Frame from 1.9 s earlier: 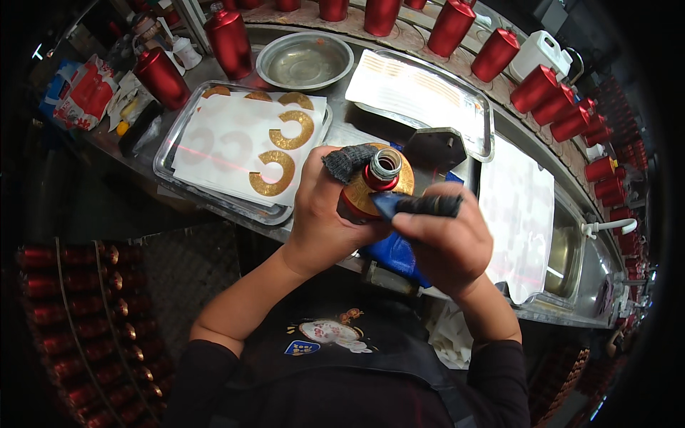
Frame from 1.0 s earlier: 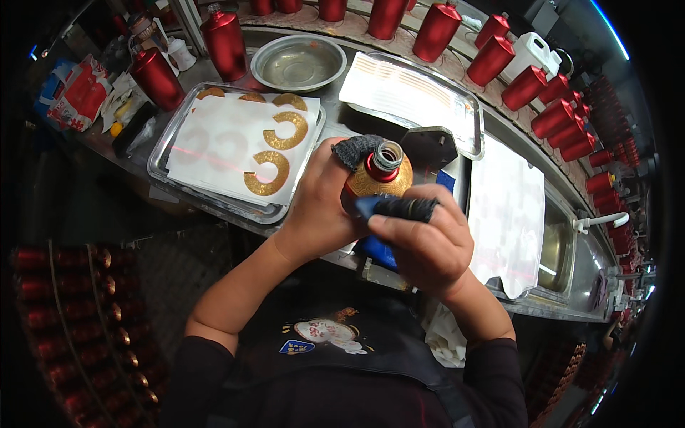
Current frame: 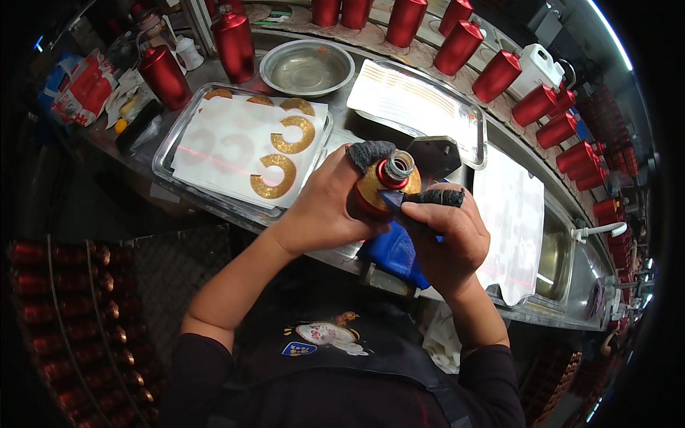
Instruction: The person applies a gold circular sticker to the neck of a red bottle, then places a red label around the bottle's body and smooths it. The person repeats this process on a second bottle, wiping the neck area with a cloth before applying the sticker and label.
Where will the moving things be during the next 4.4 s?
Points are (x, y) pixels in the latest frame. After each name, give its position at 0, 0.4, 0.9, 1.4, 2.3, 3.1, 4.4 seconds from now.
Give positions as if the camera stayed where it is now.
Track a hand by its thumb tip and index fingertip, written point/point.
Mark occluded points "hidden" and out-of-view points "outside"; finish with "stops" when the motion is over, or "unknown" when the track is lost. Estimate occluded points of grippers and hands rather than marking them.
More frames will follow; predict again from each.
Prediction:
red bottle with gold shoulder ring: (386, 187) (386, 187) (382, 185) (371, 179) (356, 189) (365, 190) (432, 228)
blue plastic scraper: (396, 202) (393, 204) (390, 204) (382, 209) (422, 185) (398, 148) hidden
left hand: (388, 229)/(386, 154) (395, 222)/(383, 154) (391, 222)/(367, 150) (389, 210)/(353, 154) (360, 249)/(342, 144) (371, 237)/(358, 157) (455, 208)/(412, 184)
right hand: (407, 212)/(411, 204) (405, 216)/(405, 207) (396, 218)/(402, 205) (378, 239)/(376, 225) (411, 162)/(417, 150) (385, 136)/(387, 124) (403, 302)/(446, 238)

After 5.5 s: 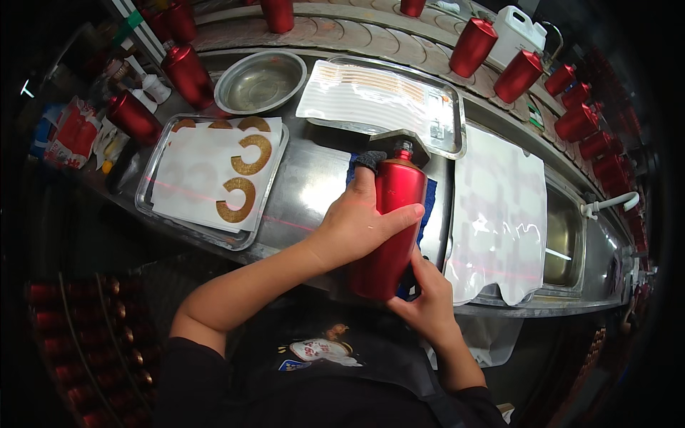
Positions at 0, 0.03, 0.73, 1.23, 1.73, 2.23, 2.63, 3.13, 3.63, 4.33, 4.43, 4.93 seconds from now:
blue plastic scraper: hidden hidden (452, 269) (496, 187) (415, 341) (413, 338) (413, 340) (413, 341) (414, 341) (413, 342) (414, 341) (414, 337)
thin gold decal strip: hidden hidden hidden (478, 120) (380, 291) (382, 284) stops
left hand: (417, 211)/(371, 174) (415, 206)/(369, 174) (307, 81)/(286, 67) (470, 106)/(465, 75) (358, 282)/(341, 261) (358, 272)/(341, 261) (351, 266)/(348, 224) (362, 270)/(356, 222) (363, 273)/(356, 224) (351, 299)/(352, 276) (350, 297)/(350, 279) (349, 298)/(348, 280)
right hand: (383, 295)/(409, 233) (385, 298)/(410, 235) (447, 222)/(447, 204) (468, 141)/(462, 131) (405, 294)/(409, 297) (408, 289)/(411, 294) stops

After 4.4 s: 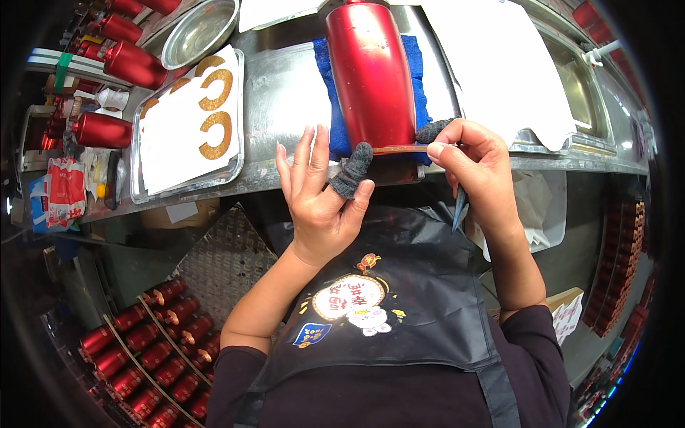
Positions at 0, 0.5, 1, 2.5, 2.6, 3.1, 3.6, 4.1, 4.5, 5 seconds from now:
blue plastic scraper: (459, 209) (458, 204) (458, 200) (457, 201) (455, 199) (453, 206) (452, 201) (447, 204) (455, 204) (450, 198)
thin gold decal strip: (396, 149) (395, 149) (399, 148) (401, 148) (389, 149) (383, 152) (391, 149) (378, 150) (387, 151) (390, 148)
left hand: (366, 184)/(359, 163) (366, 185)/(357, 165) (367, 182)/(361, 166) (375, 176)/(379, 154) (383, 174)/(389, 152) (361, 181)/(348, 145) (366, 175)/(370, 151) (369, 163)/(353, 121) (355, 182)/(347, 157) (385, 164)/(396, 143)
right hand: (433, 146)/(438, 155) (431, 144)/(436, 152) (429, 142)/(435, 150) (426, 147)/(431, 151) (423, 147)/(428, 151) (421, 151)/(425, 154) (422, 144)/(426, 150) (414, 151)/(418, 154) (426, 148)/(430, 153) (419, 147)/(422, 150)

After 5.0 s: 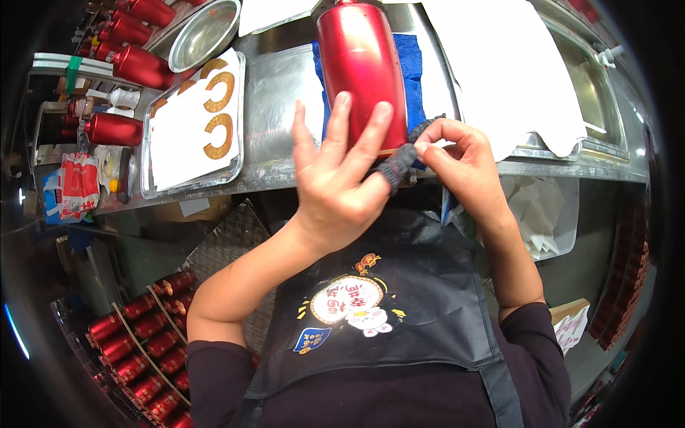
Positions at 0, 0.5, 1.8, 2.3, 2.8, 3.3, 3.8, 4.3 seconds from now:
blue plastic scraper: (446, 204) (448, 213) (453, 216) (447, 204) (446, 216) (452, 223) (450, 212) (450, 210)
left hand: (380, 168)/(391, 146) (353, 185)/(337, 156) (349, 189)/(339, 160) (366, 175)/(378, 157) (351, 178)/(339, 140) (347, 185)/(342, 160) (348, 179)/(353, 157) (350, 180)/(357, 156)

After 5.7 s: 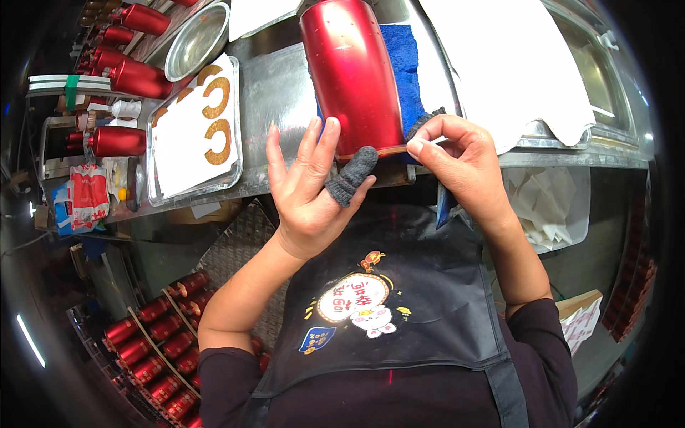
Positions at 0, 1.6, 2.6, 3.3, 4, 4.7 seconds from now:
red bottle with gold shoulder ring: (351, 78) (345, 79) (345, 80) (341, 75) (340, 77) (336, 79)
blue plastic scraper: (444, 207) (421, 217) (426, 213) (415, 220) (416, 210) (408, 217)
thin gold decal strip: (382, 151) (361, 157) (373, 155) (355, 154) (354, 155) (338, 157)
left hand: (362, 177)/(364, 156) (363, 162)/(321, 104) (372, 150)/(335, 107) (329, 143)/(309, 99) (328, 165)/(308, 122) (344, 182)/(353, 151)
right hand: (412, 147)/(416, 152) (396, 157)/(396, 122) (383, 153)/(395, 113) (383, 149)/(390, 116) (380, 147)/(391, 116) (385, 152)/(384, 120)

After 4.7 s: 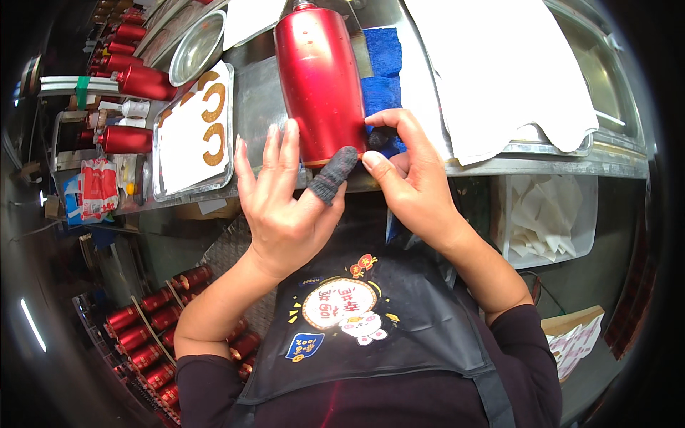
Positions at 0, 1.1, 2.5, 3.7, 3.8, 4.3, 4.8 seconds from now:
red bottle with gold shoulder ring: (321, 85) (333, 83) stops
blue plastic scraper: (392, 225) (380, 246) (391, 242) (395, 234) (396, 230) (390, 230) (395, 252)
thin gold decal strip: (323, 163) (339, 161) (348, 159) stops
left hand: (329, 186)/(337, 156) (352, 160)/(303, 100) (364, 159)/(317, 107) (367, 160)/(316, 106) stops
right hand: (370, 158)/(370, 125) (373, 172)/(361, 150) (386, 173)/(378, 154) (384, 163)/(387, 152) (380, 159)/(385, 153) (379, 167)/(384, 160) (392, 190)/(386, 158)

